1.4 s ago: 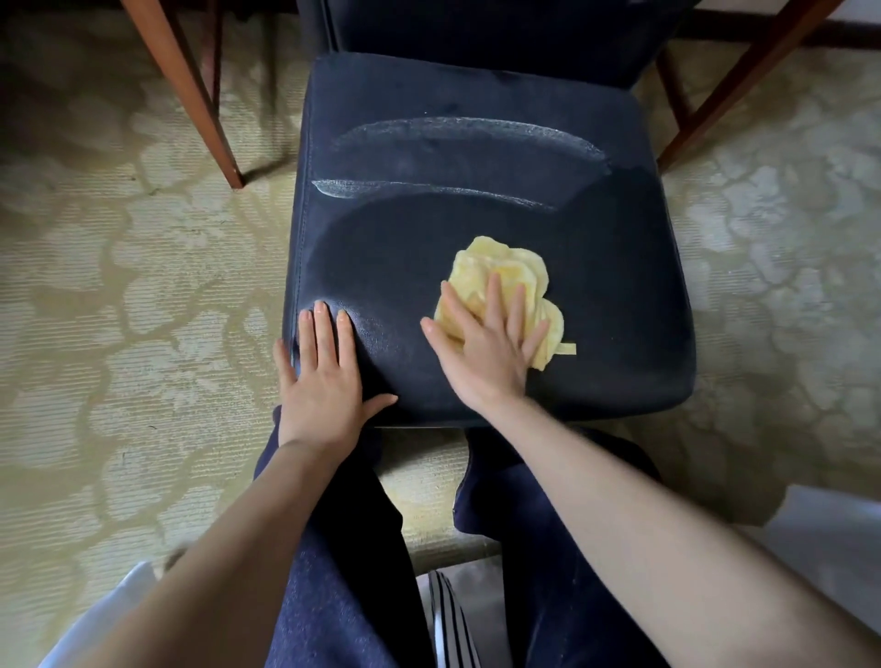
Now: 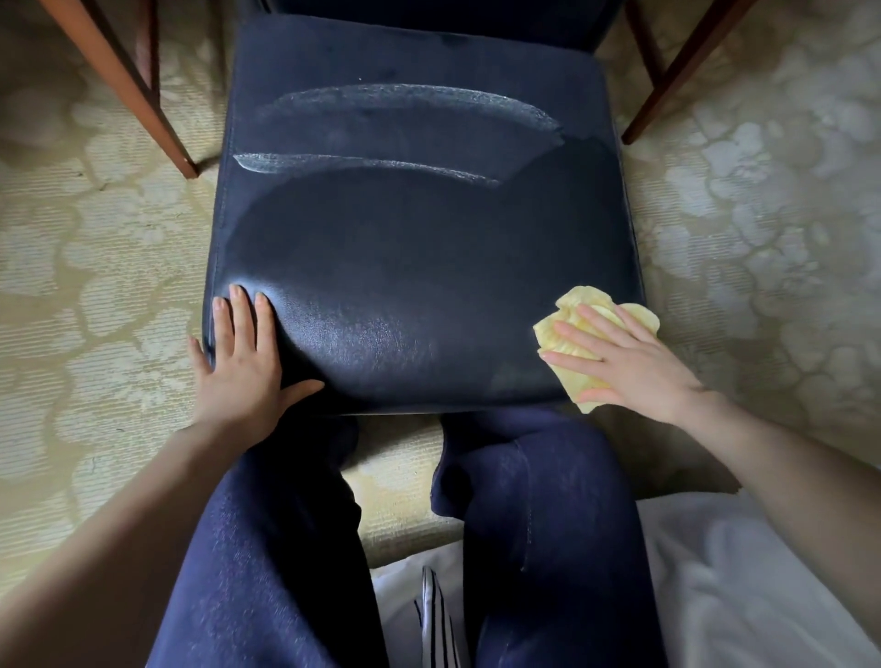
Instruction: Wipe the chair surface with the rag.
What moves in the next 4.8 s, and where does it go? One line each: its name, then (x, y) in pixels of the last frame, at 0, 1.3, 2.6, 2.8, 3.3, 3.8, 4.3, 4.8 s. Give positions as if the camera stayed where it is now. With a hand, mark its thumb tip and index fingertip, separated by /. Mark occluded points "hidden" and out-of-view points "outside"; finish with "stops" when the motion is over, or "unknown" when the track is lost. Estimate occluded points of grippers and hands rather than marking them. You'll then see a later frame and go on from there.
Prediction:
yellow rag: (592, 340) (387, 308) (516, 281) (472, 260) (375, 304) (402, 421) (440, 435) (403, 49)
black leather swivel chair: (424, 207) (421, 209) (405, 217) (411, 211) (413, 206) (409, 209) (420, 207) (420, 207)
left hand: (322, 379)/(255, 294) (290, 382)/(263, 308) (235, 307)/(231, 234) (271, 341)/(280, 262) (260, 377)/(261, 285) (263, 412)/(291, 317) (435, 440)/(463, 407) outside
right hand: (587, 404)/(543, 346) (330, 358)/(310, 289) (482, 327)/(465, 255) (411, 285)/(409, 228) (327, 365)/(301, 300) (373, 469)/(319, 480) (442, 379)/(418, 318) outside

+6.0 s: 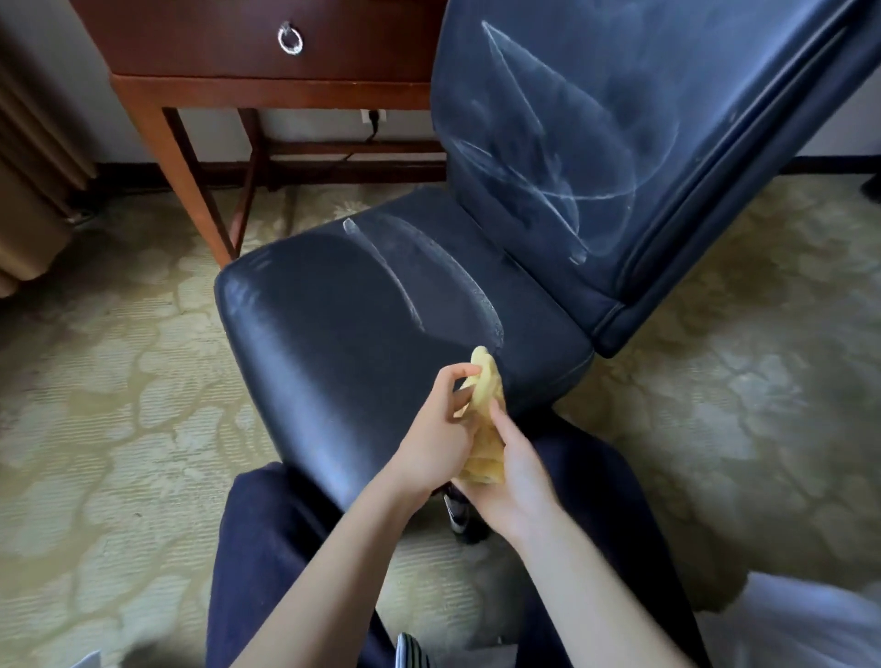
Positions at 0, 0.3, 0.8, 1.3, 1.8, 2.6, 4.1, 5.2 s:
yellow rag: (483, 413) (561, 331) (477, 346) (529, 370) (554, 337) (527, 375) (508, 378) (437, 345)
left hand: (470, 417)/(487, 375) (492, 395)/(462, 340) (442, 427)/(381, 361) (441, 425)/(384, 357) (440, 424)/(385, 357) (441, 426)/(386, 357) (419, 397)/(386, 365) (422, 401)/(383, 362)
right hand: (486, 400)/(464, 384) (562, 333)/(566, 310) (455, 364)/(459, 334) (532, 400)/(518, 369) (524, 346)/(551, 324) (518, 398)/(522, 373) (496, 386)/(509, 361) (422, 360)/(416, 334)

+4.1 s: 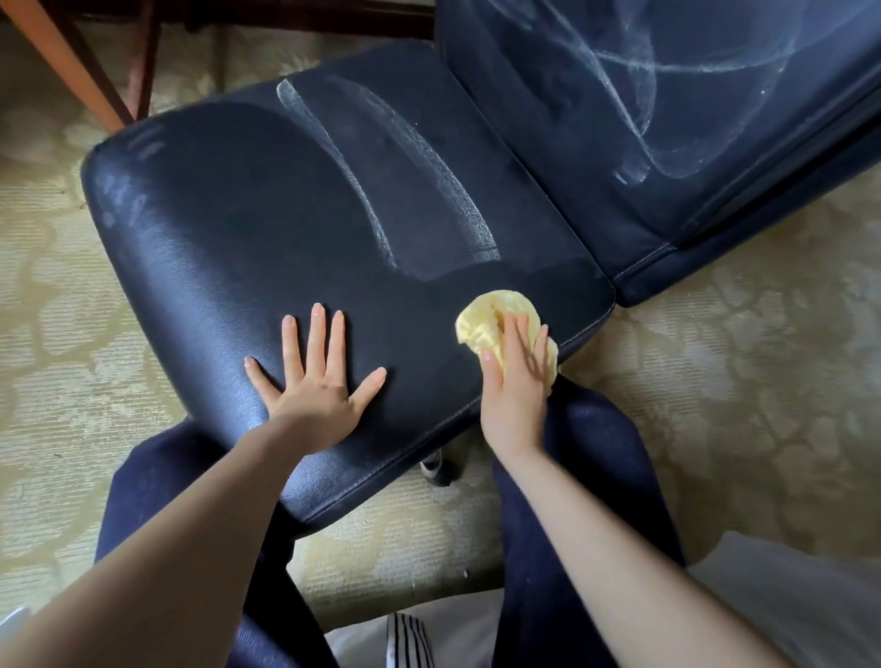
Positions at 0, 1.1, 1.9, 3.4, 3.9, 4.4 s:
yellow rag: (505, 337) (411, 288) (547, 245) (565, 244) (515, 213) (407, 281)
right hand: (488, 349)/(508, 313) (388, 309)/(381, 270) (533, 251)/(540, 223) (555, 234)/(557, 216) (495, 206)/(493, 188) (379, 290)/(358, 264)

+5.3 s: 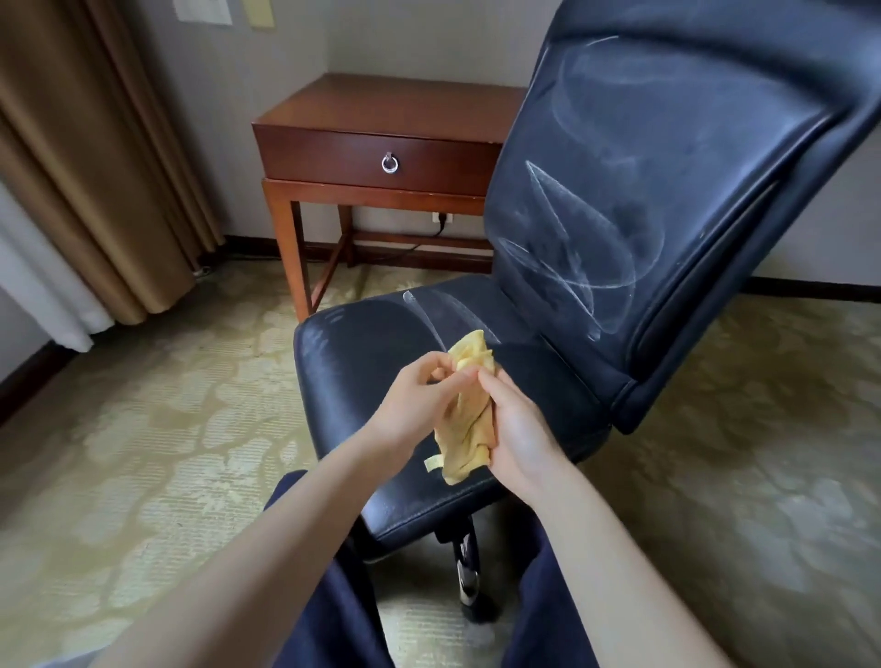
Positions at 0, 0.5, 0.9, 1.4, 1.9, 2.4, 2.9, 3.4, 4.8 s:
yellow rag: (465, 408) (428, 416) (482, 429) (508, 373) (512, 339) (502, 353) (479, 375) (503, 405) (446, 372)
left hand: (474, 367)/(470, 380) (429, 343)/(435, 351) (457, 376)/(455, 360) (496, 403)/(484, 348) (465, 363)/(478, 347) (427, 398)/(412, 347) (428, 400)/(412, 354) (435, 401)/(414, 360) (445, 412)/(440, 396)
right hand: (472, 368)/(451, 355) (474, 394)/(445, 379) (516, 400)/(502, 389) (516, 352)/(504, 349) (524, 326)/(518, 326) (468, 360)/(477, 353) (457, 387)/(454, 374) (486, 427)/(480, 404) (428, 385)/(422, 373)

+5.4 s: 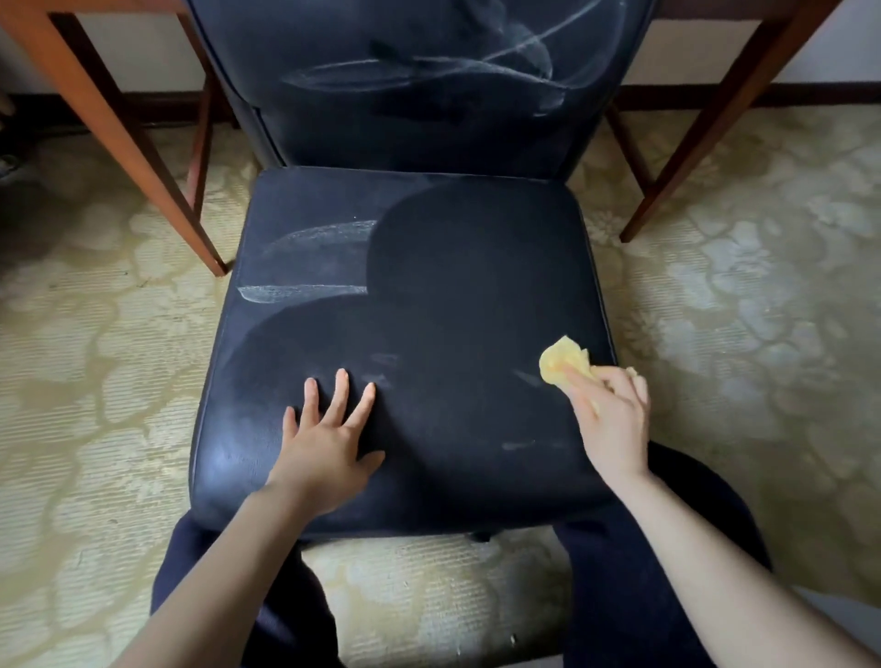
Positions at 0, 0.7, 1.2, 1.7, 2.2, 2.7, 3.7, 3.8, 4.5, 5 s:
yellow rag: (581, 369) (506, 302) (415, 414) (420, 450) (490, 401) (469, 315) (436, 420) (427, 364) (326, 350) (468, 465)
black leather swivel chair: (413, 331) (429, 337) (440, 332) (444, 336) (437, 328) (444, 315) (441, 311) stops
left hand: (382, 444)/(369, 376) (444, 470)/(409, 393) (339, 482)/(295, 412) (357, 511)/(308, 436) (481, 588)/(447, 498) (312, 458)/(242, 402) (328, 463)/(228, 390) (329, 462)/(229, 388) (322, 456)/(229, 383) (317, 463)/(228, 387)
right hand: (570, 393)/(567, 370) (491, 311)/(488, 305) (398, 430)/(385, 406) (411, 477)/(401, 456) (481, 413)/(479, 397) (457, 322)/(457, 315) (456, 440)/(424, 430) (441, 386)/(418, 374) (327, 371)/(306, 365) (490, 509)/(457, 510)

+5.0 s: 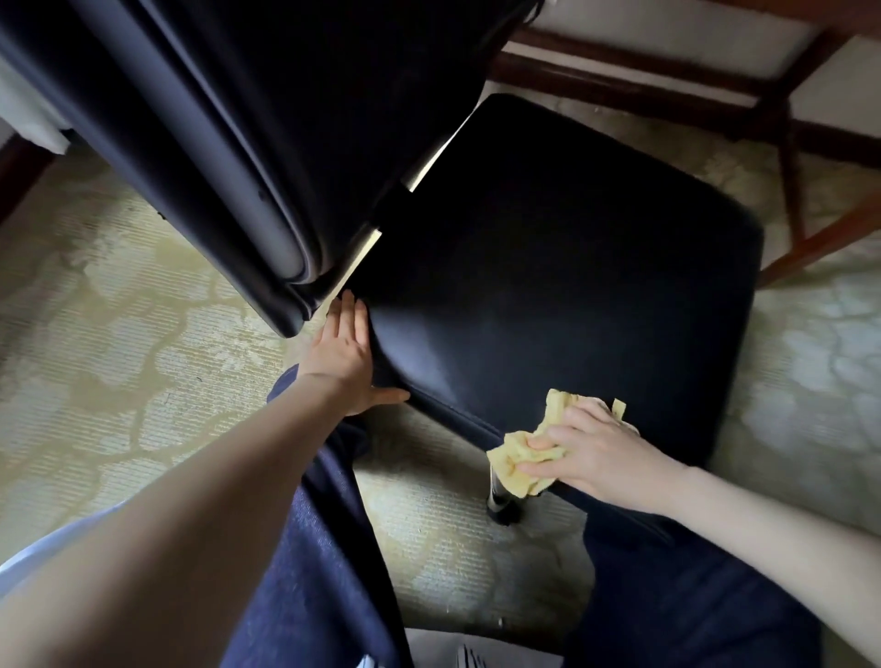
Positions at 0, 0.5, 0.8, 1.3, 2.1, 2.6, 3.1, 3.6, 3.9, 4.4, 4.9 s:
yellow rag: (548, 443) (562, 456) (433, 376) (512, 244) (508, 326) (476, 188) (432, 274) (444, 386) (556, 456) (630, 373) (502, 329)
left hand: (410, 389)/(356, 294) (419, 396)/(359, 301) (416, 395)/(358, 299) (371, 394)/(355, 299) (374, 380)/(361, 296) (366, 379)/(361, 293) (342, 384)/(344, 318) (350, 396)/(354, 340) (417, 388)/(411, 323) (449, 410)/(437, 345) (412, 399)/(429, 335)
right hand: (556, 492)/(526, 480) (576, 474)/(540, 478) (437, 393)/(417, 392) (507, 257)/(503, 240) (526, 341)/(500, 332) (469, 203)/(462, 190) (378, 278)/(362, 259) (428, 427)/(412, 417) (550, 499)/(529, 477) (622, 380)/(616, 365) (490, 342)/(484, 337)

